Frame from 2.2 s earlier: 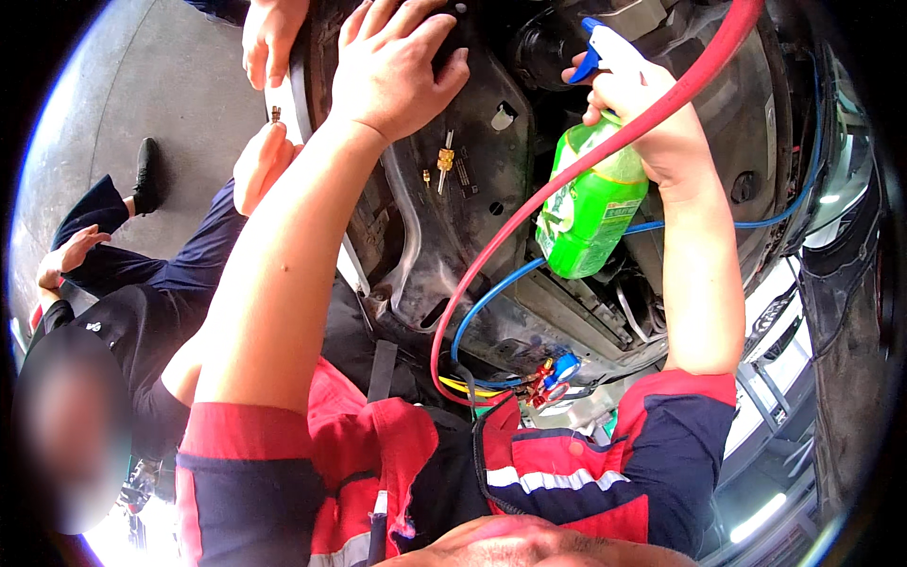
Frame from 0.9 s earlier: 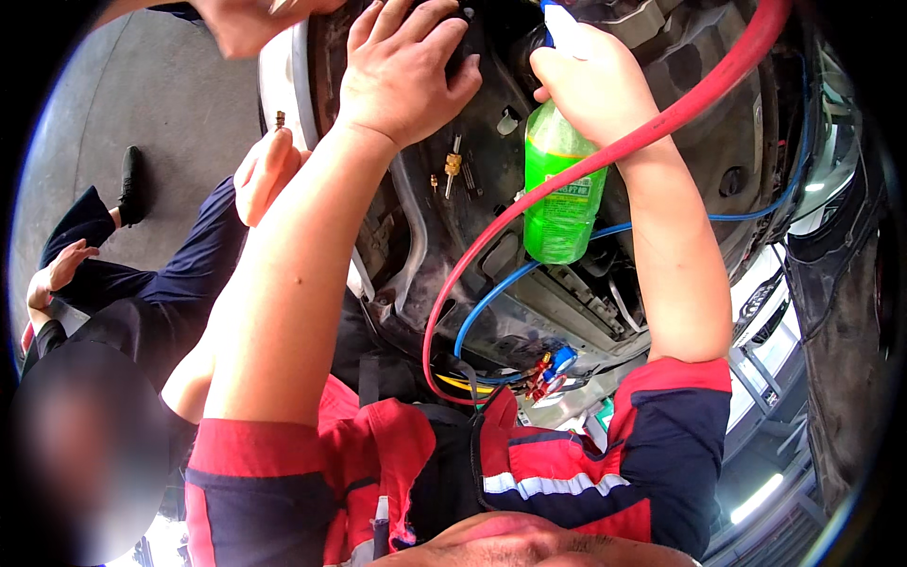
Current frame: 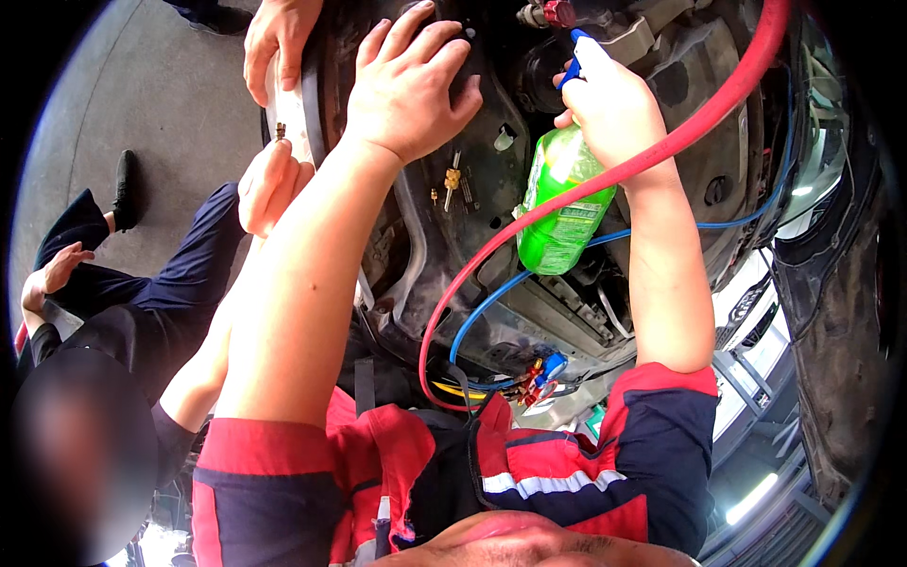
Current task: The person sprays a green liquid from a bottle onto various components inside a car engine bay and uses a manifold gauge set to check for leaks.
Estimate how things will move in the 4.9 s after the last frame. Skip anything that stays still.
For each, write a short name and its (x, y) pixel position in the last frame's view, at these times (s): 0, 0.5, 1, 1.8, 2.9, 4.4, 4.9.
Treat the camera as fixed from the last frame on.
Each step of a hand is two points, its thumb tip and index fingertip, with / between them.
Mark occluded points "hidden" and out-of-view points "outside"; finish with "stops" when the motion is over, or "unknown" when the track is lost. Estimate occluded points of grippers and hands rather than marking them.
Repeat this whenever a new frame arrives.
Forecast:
green spray bottle with blue and white trigger: (567, 190) (571, 174) (558, 186) (557, 200) (548, 178) (556, 188) (554, 180)
left hand: (471, 73)/(469, 44) (468, 82)/(460, 41) (468, 83)/(464, 43) (517, 54)/(525, 74) (473, 125)/(470, 112) stops
right hand: (568, 84)/(560, 62) (556, 54)/(551, 32) (543, 83)/(546, 90) (530, 129)/(513, 102) (535, 64)/(549, 73) (550, 79)/(558, 84) (543, 77)/(548, 76)

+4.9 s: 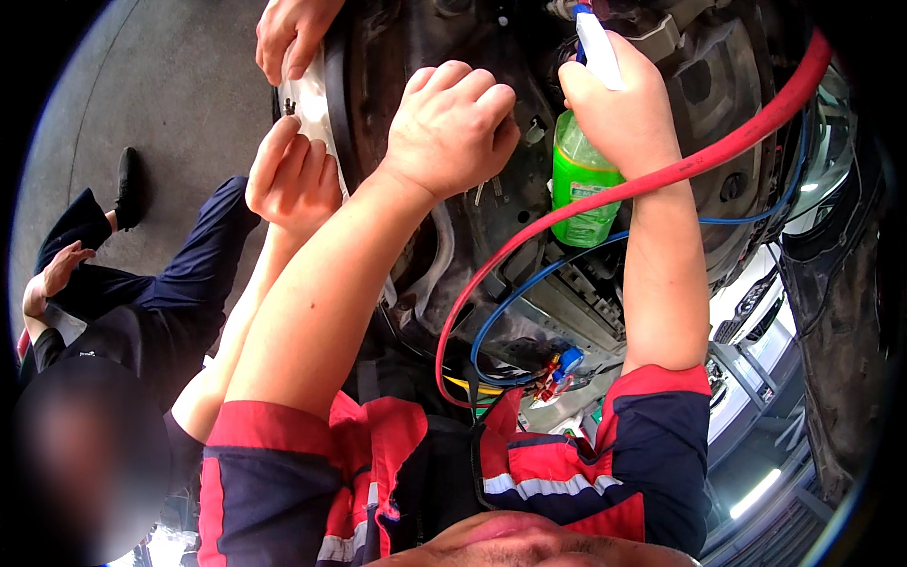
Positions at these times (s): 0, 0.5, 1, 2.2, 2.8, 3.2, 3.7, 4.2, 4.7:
green spray bottle with blue and white trigger: (585, 173) (586, 173) (590, 177) (591, 300) (598, 308) (606, 316) (610, 318) (618, 316) (617, 176)
left hand: (500, 117)/(500, 105) (499, 118)/(498, 107) (496, 115)/(499, 102) (480, 108)/(490, 88) (482, 95)/(485, 67) (479, 94)/(482, 65) (476, 93)/(478, 63) (471, 94)/(477, 65) (477, 97)/(483, 70)
right hand: (575, 67)/(578, 67) (574, 73)/(579, 69) (578, 81)/(581, 63) (649, 326)/(673, 269) (638, 337)/(687, 293) (625, 350)/(678, 303) (612, 351)/(662, 324) (624, 338)/(674, 305) (638, 50)/(614, 33)

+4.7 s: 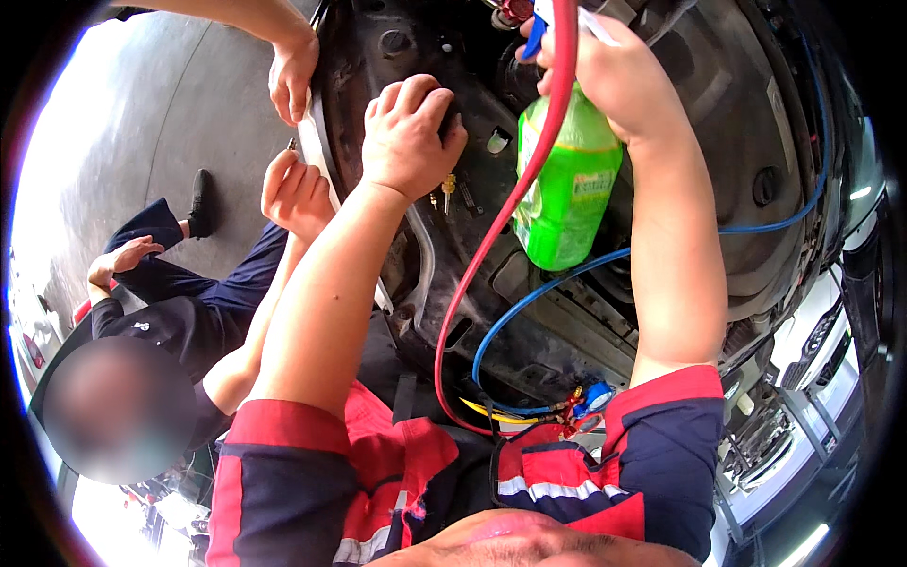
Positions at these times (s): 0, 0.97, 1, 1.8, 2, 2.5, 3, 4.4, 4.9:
green spray bottle with blue and white trigger: (567, 167) (572, 161) (585, 165) (761, 182) (760, 180) (761, 176) (765, 168) (760, 168) (757, 172)
right hand: (545, 35)/(527, 29) (590, 43)/(578, 30) (605, 50)/(593, 36) (790, 99)/(787, 105) (789, 99)/(787, 103) (788, 96)/(784, 99) (799, 91)/(797, 85) (794, 88)/(790, 92) (792, 101)/(797, 93)

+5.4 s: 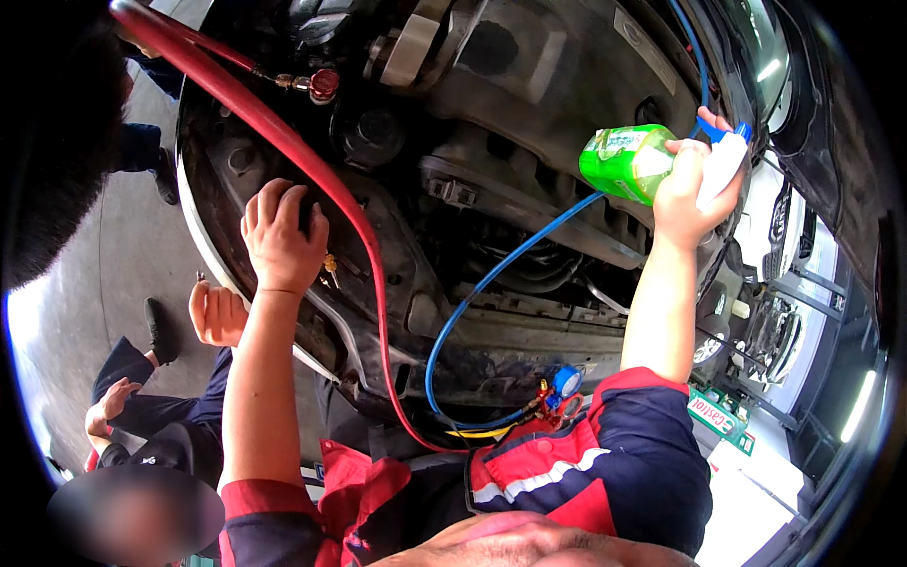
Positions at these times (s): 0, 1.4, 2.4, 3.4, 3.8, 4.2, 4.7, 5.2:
green spray bottle with blue and white trigger: (638, 164) (641, 186) (649, 187) (654, 154) (646, 130) (636, 95) stops
right hand: (690, 142)/(708, 123) (673, 204)/(707, 178) (670, 197)/(706, 174) (685, 122)/(710, 96) (689, 71)/(693, 52) (642, 1)/outside outside (643, 5)/outside

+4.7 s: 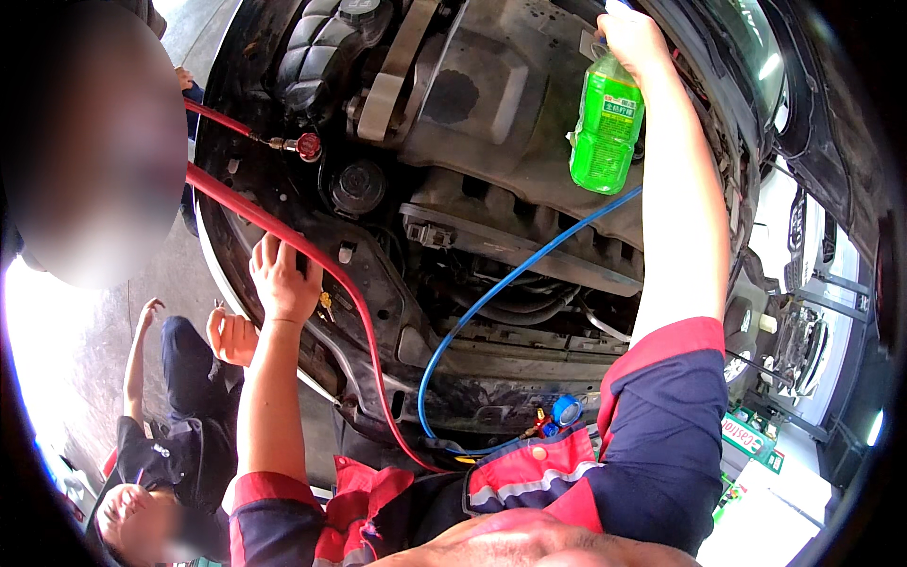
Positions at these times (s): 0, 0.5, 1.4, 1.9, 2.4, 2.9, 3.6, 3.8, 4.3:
green spray bottle with blue and white trigger: (608, 118) (608, 119) (614, 132) (618, 198) (614, 218) (617, 225) (516, 524) (478, 533) (452, 538)
left hand: (306, 254)/(297, 236) (307, 253)/(296, 236) (307, 253)/(297, 236) (306, 250)/(294, 233) (305, 250)/(292, 231) (300, 246)/(289, 230) (297, 215)/(285, 194) (282, 247)/(268, 221) (337, 434)/(326, 419)
right hand: (604, 14)/(605, 5) (608, 22)/(607, 9) (630, 41)/(633, 22) (667, 178)/(678, 166) (651, 226)/(679, 200) (639, 227)/(679, 205) (515, 527)/(534, 504) (473, 532)/(488, 514) (461, 529)/(469, 519)

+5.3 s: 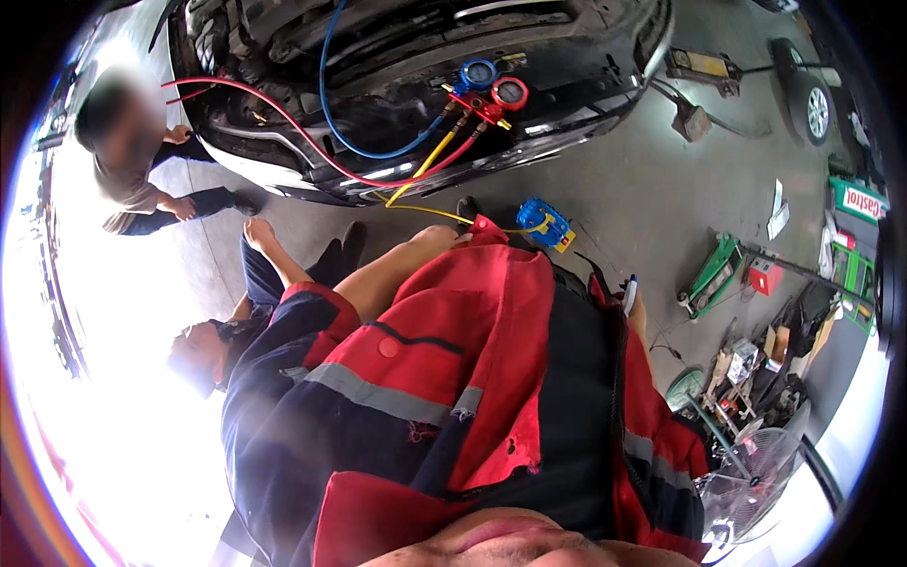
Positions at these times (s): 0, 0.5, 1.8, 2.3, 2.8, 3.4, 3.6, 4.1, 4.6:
green spray bottle with blue and white trigger: (628, 301) (652, 263) (580, 51) (570, 62) (572, 63) stops
left hand: (468, 241)/(450, 248) (422, 192)/(409, 183) (509, 245)/(501, 243) (499, 226)/(502, 232) (500, 233)/(501, 239) (510, 225)/(507, 230) (520, 202)/(515, 202) (493, 154)/(463, 119) (476, 148)/(461, 125)
right hand: (615, 298)/(626, 283) (641, 264)/(648, 250) (605, 38)/(606, 12) (601, 55)/(599, 20) (605, 57)/(611, 19) (606, 60)/(601, 32) (611, 60)/(610, 29) (620, 62)/(621, 25) (616, 62)/(619, 26)

